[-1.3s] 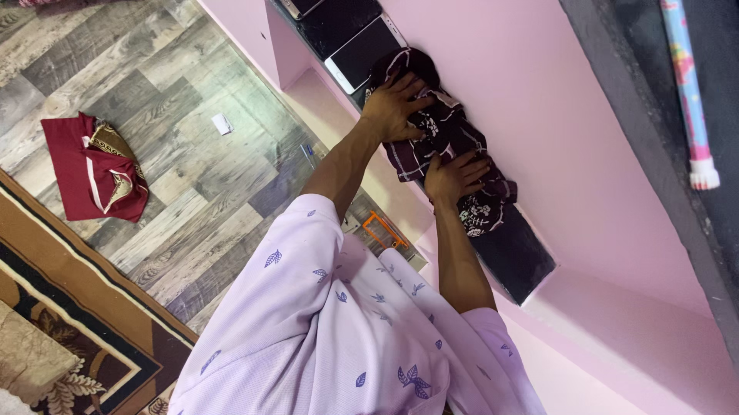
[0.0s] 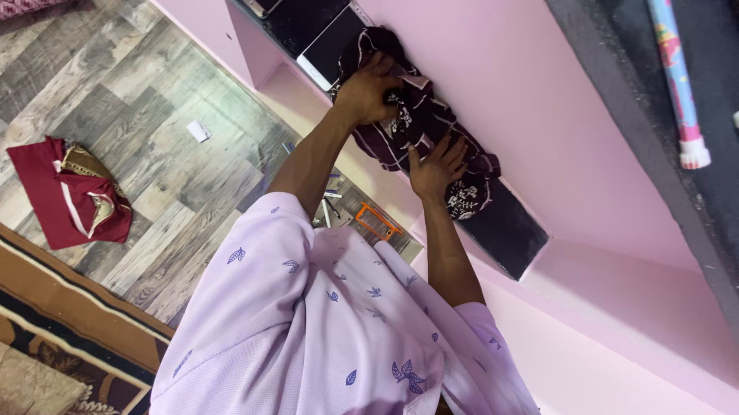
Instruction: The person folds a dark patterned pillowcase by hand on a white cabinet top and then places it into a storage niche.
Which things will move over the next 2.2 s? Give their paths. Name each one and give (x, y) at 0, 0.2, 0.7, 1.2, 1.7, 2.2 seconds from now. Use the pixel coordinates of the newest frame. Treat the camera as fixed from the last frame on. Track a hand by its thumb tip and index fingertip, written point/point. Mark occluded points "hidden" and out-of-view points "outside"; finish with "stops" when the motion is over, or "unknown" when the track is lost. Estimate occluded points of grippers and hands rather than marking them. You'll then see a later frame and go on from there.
dark patterned pillowcase: (418, 122) (421, 120) (443, 140) (485, 191) (500, 235) (489, 236)
left hand: (396, 116)/(401, 84) (401, 103)/(400, 83) (430, 137)/(427, 103) (474, 192)/(470, 154) (491, 248)/(492, 215) (487, 248)/(486, 218)
right hand: (411, 147)/(452, 136) (408, 152)/(450, 135) (451, 176)/(470, 156) (495, 220)/(512, 202) (512, 253)/(532, 239) (497, 245)/(533, 236)

